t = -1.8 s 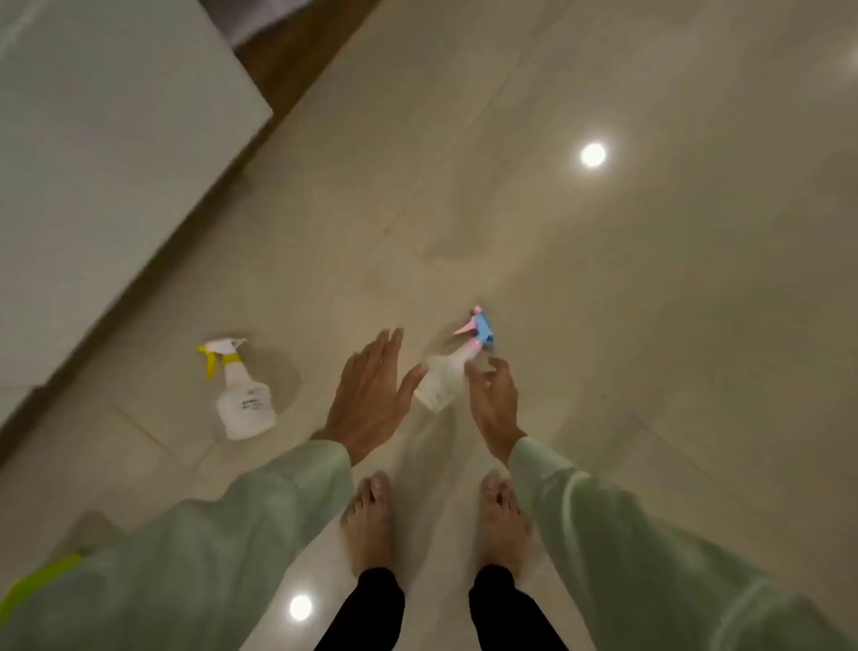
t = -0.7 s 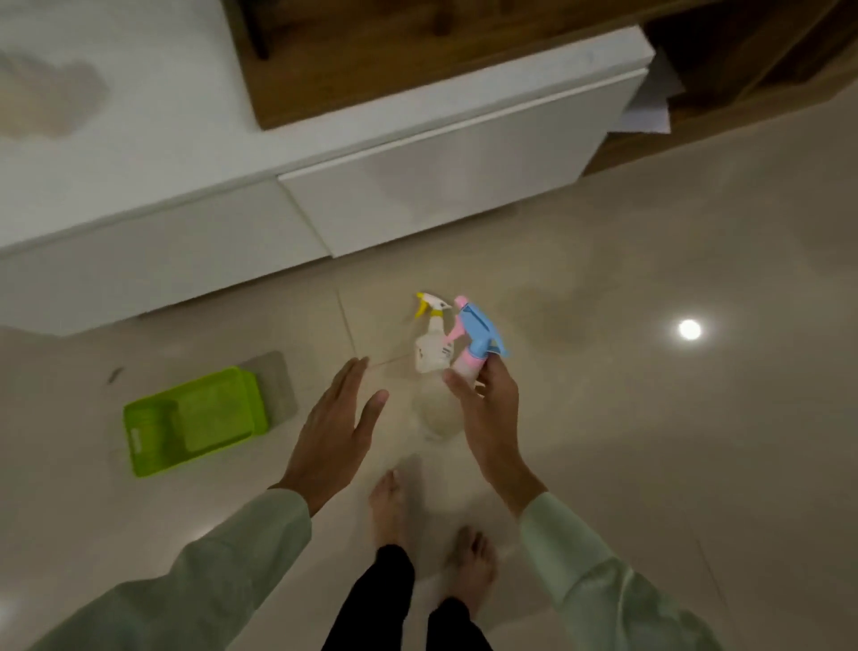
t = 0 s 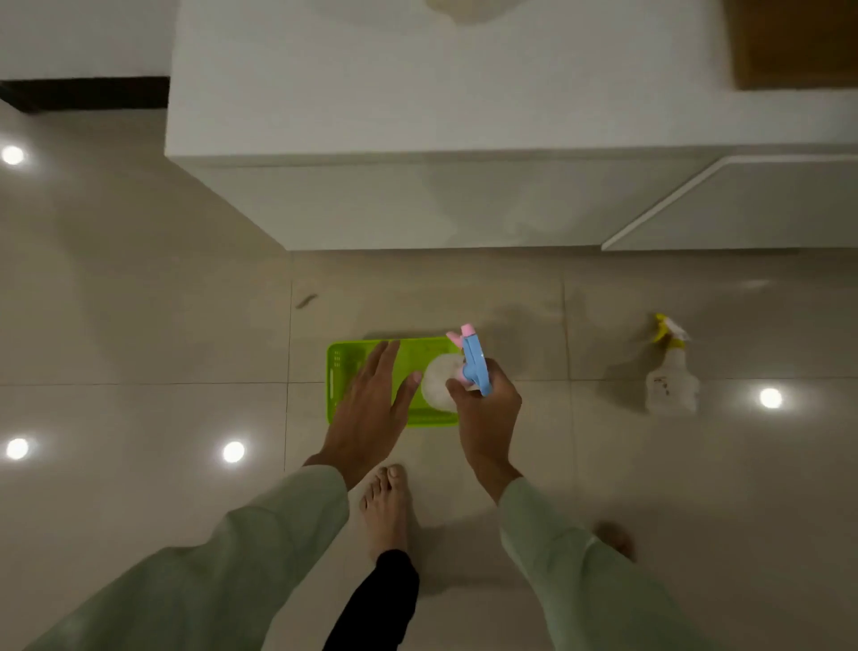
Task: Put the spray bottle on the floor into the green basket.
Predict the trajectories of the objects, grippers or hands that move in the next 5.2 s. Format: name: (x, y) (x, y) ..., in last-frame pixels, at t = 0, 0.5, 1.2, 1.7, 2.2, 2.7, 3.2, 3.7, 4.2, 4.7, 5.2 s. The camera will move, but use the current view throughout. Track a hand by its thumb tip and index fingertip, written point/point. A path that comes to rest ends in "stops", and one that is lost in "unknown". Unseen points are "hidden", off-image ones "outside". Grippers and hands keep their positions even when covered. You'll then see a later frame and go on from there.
spray bottle with blue and pink trigger: (453, 375) (429, 363) stops
spray bottle with yellow trigger: (672, 377) (672, 377) (672, 377) (672, 377) (668, 381) (641, 362) (398, 349) (352, 365) (358, 373) stops
left hand: (416, 374)/(393, 340) (398, 361)/(384, 334) (468, 374)/(455, 333) (709, 373)/(691, 334) (649, 355)/(638, 329) (603, 348)/(581, 308) (314, 339)/(307, 295) (307, 352)/(303, 324) (279, 382)/(283, 330) (201, 161)/(194, 43) outside
right hand: (452, 386)/(460, 375) (425, 369)/(431, 361) (493, 375)/(525, 349) (731, 383)/(747, 371) (668, 361)/(669, 362) (634, 334)/(645, 322) (394, 331)/(405, 309) (340, 367)/(353, 356) (342, 402)/(376, 356) (302, 44)/outside outside

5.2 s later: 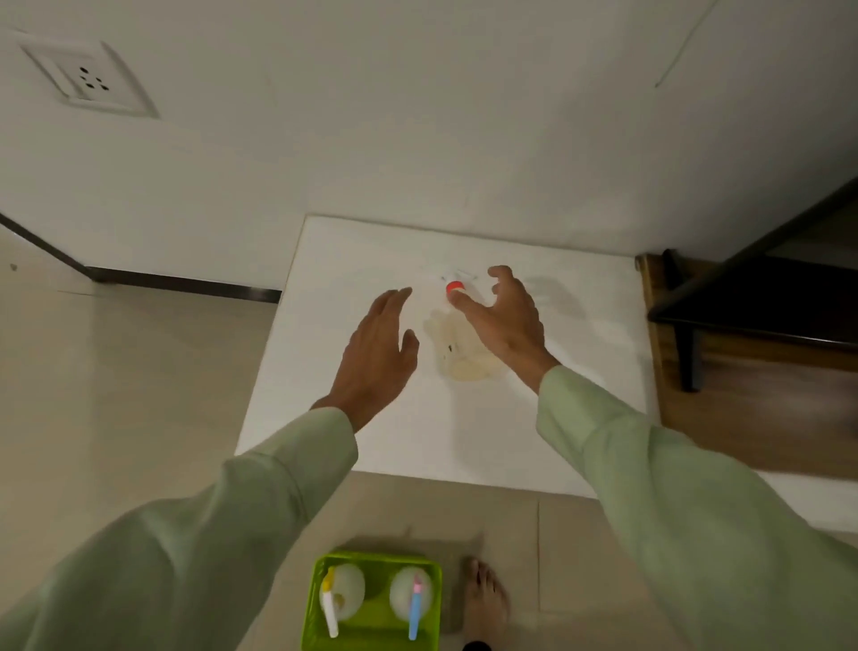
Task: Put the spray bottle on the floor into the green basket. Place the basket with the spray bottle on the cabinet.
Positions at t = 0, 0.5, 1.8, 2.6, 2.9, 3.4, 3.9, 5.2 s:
spray bottle with white trigger and red collar: (465, 336) (453, 347) (368, 634) (367, 638) (367, 638) (367, 638) (367, 638) (368, 625)
left hand: (409, 331)/(405, 288) (404, 347)/(399, 308) (314, 618)/(319, 575) (330, 609)/(307, 577) (331, 600)/(323, 585) (330, 600)/(324, 590) (337, 597)/(332, 579) (332, 612)/(320, 587)
right hand: (451, 292)/(484, 275) (421, 335)/(455, 314) (353, 627)/(373, 619) outside/(420, 634) (405, 611)/(418, 591) (409, 603)/(415, 607) (405, 600)/(411, 604) (362, 637)/(370, 638)

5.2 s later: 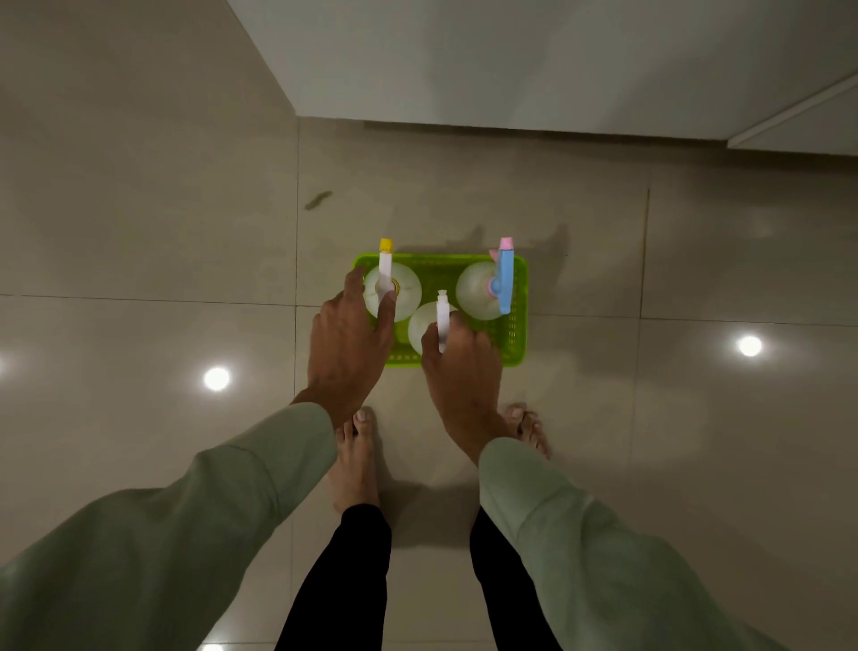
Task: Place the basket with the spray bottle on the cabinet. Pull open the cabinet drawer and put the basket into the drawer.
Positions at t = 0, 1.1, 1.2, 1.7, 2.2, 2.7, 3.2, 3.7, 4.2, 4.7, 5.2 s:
spray bottle with blue and pink trigger: (487, 289) (487, 289) (487, 289) (511, 271) outside outside outside outside stops
spray bottle with yellow trigger: (393, 289) (393, 289) (393, 289) (389, 272) outside outside outside outside stops
spray bottle with white trigger and red collar: (436, 328) (438, 333) (438, 333) (449, 324) (666, 113) outside outside outside stops
green plastic basket: (440, 309) (440, 309) (441, 309) (451, 296) (656, 45) outside outside outside stops
white cabinet drawer: (526, 59) (526, 59) (526, 59) (526, 59) (526, 59) (526, 59) (526, 59) (526, 59) (516, 89) (595, 89) (637, 53)
left hand: (392, 284)/(366, 262) (369, 317)/(326, 285) (375, 320)/(341, 284) (354, 306)/(358, 281) (301, 74)/outside outside outside (408, 19)/(414, 43) (377, 98)/(424, 105) (437, 123)/(439, 130) (565, 64)/(526, 14)
right hand: (436, 324)/(445, 329) (508, 321)/(526, 286) (505, 322)/(514, 289) (540, 312)/(537, 272) outside outside outside (635, 105)/(615, 104) (579, 123)/(536, 121) (589, 145)/(573, 143) (680, 75)/(670, 24)

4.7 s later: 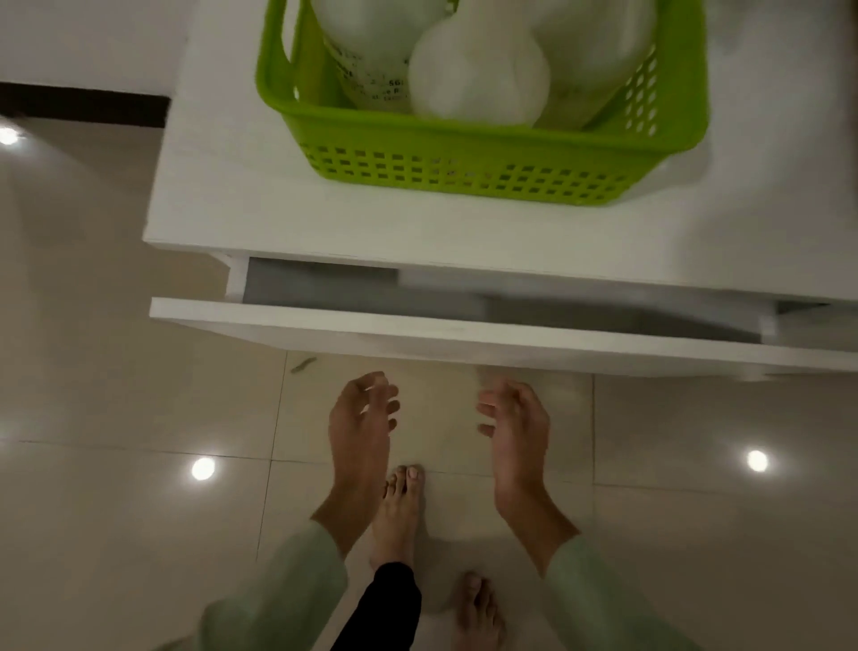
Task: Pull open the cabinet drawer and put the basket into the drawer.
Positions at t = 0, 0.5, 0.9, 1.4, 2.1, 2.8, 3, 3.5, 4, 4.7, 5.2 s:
spray bottle with blue and pink trigger: (590, 47) (590, 47) (590, 47) (590, 47) outside (727, 216) (713, 364) (602, 384) (564, 386) (776, 440) (776, 440)
spray bottle with yellow trigger: (375, 40) (375, 40) (375, 40) (375, 40) (377, 1) (393, 229) (421, 352) (447, 366) (445, 378) (590, 439) (590, 439)
spray bottle with white trigger and red collar: (479, 64) (479, 64) (479, 64) (479, 64) (487, 44) (586, 364) (597, 510) (529, 450) (511, 439) (718, 555) (718, 555)
green plastic basket: (480, 94) (480, 94) (480, 94) (480, 94) (479, 73) (545, 309) (557, 427) (521, 413) (509, 413) (727, 509) (727, 509)
white cabinet drawer: (509, 342) (506, 380) (502, 488) (499, 553) (499, 553) (499, 553) (499, 553) (499, 553) (499, 553) (499, 553) (500, 488)
left hand: (379, 377)/(385, 372) (443, 407)/(421, 361) (421, 513)/(410, 485) (419, 464)/(383, 395) (318, 43)/outside (278, 348)/(288, 246) (322, 438)/(332, 370) (377, 415)/(380, 385) (392, 417)/(385, 392) (484, 595)/(451, 507) (460, 506)/(451, 450)
right hand: (505, 385)/(495, 379) (535, 400)/(528, 362) (536, 534)/(518, 483) (574, 509)/(593, 436) (654, 96)/(645, 30) (762, 333)/(749, 259) (724, 434)/(733, 370) (622, 418)/(620, 398) (580, 392)/(586, 390) (571, 548)/(561, 485) (578, 509)/(558, 459)

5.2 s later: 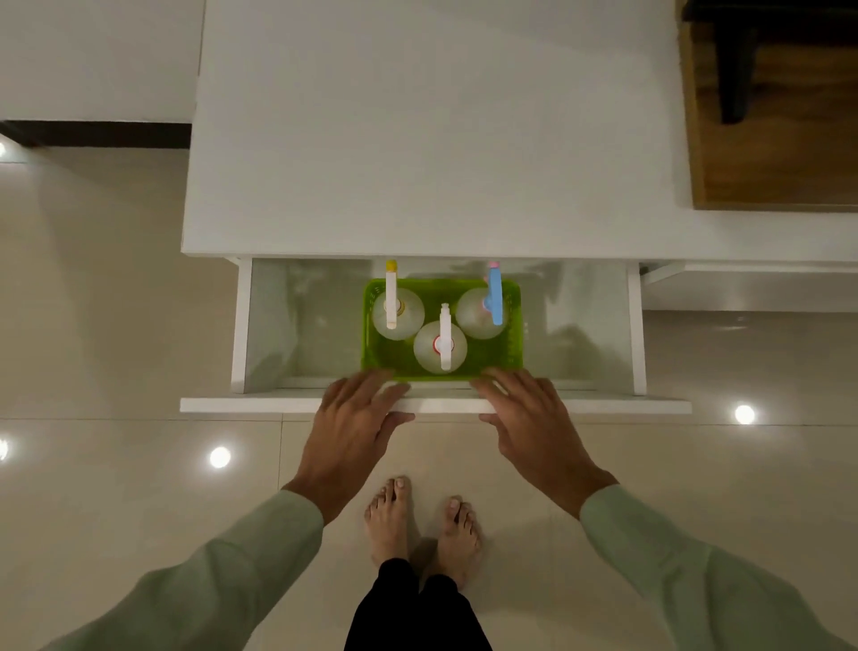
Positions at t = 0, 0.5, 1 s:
white cabinet drawer: (436, 401) (438, 297) (446, 273)
left hand: (407, 412)/(402, 379) (410, 296)/(396, 224) (404, 259)/(397, 228)
right hand: (492, 414)/(478, 383) (490, 301)/(488, 227) (502, 263)/(489, 220)

